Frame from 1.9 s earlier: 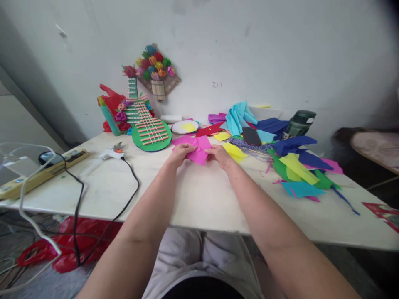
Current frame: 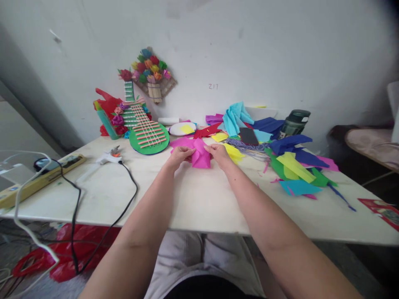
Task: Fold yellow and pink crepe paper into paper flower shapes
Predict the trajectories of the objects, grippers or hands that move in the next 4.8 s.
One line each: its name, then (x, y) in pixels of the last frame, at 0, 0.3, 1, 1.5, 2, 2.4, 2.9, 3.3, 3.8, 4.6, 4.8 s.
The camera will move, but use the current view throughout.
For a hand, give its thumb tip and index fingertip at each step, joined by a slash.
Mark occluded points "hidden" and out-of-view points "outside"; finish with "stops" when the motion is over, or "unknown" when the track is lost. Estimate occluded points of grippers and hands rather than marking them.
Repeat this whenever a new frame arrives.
left hand: (196, 150)/(193, 155) (198, 151)/(193, 156) (197, 149)/(196, 153) (191, 144)/(189, 146) (199, 153)/(194, 150) (193, 155)/(191, 146) (195, 155)/(194, 145) (194, 148)/(193, 147) (196, 150)/(195, 151) (198, 156)/(194, 156) (198, 156)/(194, 157)
right hand: (203, 146)/(207, 152) (201, 148)/(210, 153) (206, 144)/(207, 147) (201, 152)/(201, 148) (199, 153)/(202, 155) (204, 148)/(206, 150) (206, 147)/(207, 145) (207, 148)/(207, 145) (205, 151)/(207, 141) (204, 148)/(206, 153) (202, 151)/(205, 154)

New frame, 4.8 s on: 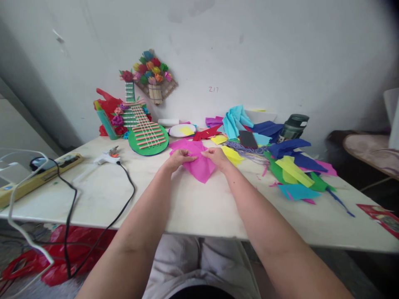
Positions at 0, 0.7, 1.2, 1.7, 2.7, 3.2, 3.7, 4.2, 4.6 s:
left hand: (197, 158)/(193, 159) (197, 161)/(191, 163) (195, 159)/(195, 161) (197, 154)/(189, 159) (196, 151)/(192, 156) (196, 152)/(192, 154) (195, 149)/(191, 153) stops
right hand: (201, 153)/(204, 156) (202, 150)/(208, 156) (201, 151)/(205, 157) (206, 146)/(204, 150) (200, 153)/(200, 151) stops

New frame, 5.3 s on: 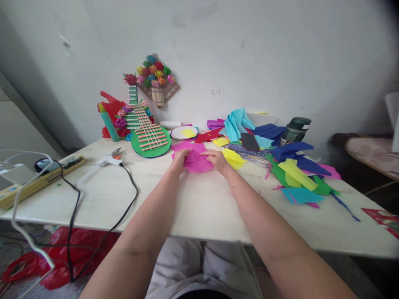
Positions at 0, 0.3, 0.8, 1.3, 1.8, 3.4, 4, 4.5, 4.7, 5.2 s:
pink crepe paper piece: (198, 161) (199, 163) (201, 166) (201, 165) (201, 166) (201, 155) (206, 153) (203, 158) stops
left hand: (193, 149)/(192, 153) (198, 152)/(192, 157) (201, 155)/(193, 159) (200, 153)/(192, 159) (202, 155)/(198, 157) (195, 146)/(194, 150) (201, 147)/(199, 150) unknown
right hand: (208, 158)/(199, 157) (205, 154)/(199, 155) (202, 154)/(211, 160) (203, 155)/(205, 157) (205, 153)/(210, 159) (209, 147)/(206, 152) (206, 150)/(207, 149) (202, 154)/(202, 154) (205, 151)/(207, 156) (204, 153)/(202, 152)

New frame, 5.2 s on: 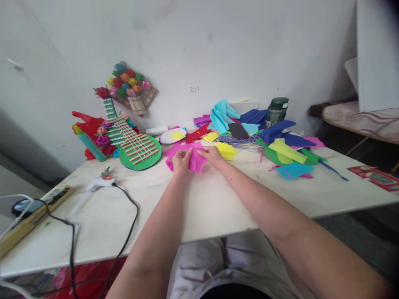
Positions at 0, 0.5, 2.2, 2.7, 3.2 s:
right hand: (197, 152)/(194, 151) (196, 152)/(194, 151) (197, 149)/(198, 155) stops

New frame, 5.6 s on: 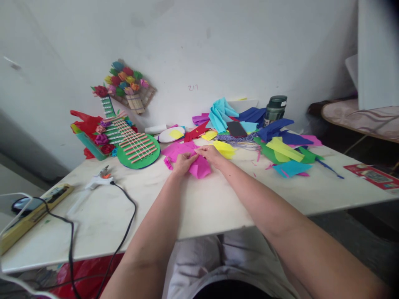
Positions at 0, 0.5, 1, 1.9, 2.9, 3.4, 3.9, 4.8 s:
pink crepe paper piece: (199, 166) (198, 163) (196, 159) (193, 155) stops
left hand: (199, 156)/(192, 161) (197, 153)/(191, 159) (193, 150)/(190, 156) (185, 145)/(184, 153) (185, 146)/(183, 152) unknown
right hand: (195, 151)/(198, 155) (196, 150)/(201, 155) (196, 150)/(204, 154) (199, 143)/(198, 153) (197, 153)/(198, 154) stops

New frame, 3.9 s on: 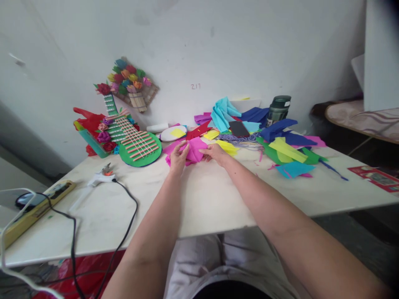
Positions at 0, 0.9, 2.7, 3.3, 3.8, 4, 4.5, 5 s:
right hand: (197, 151)/(201, 153) (196, 152)/(200, 155) (198, 155)/(202, 155) (194, 159)/(197, 160) (194, 156)/(198, 159) (195, 152)/(200, 156) (197, 150)/(203, 154) (201, 146)/(205, 151)

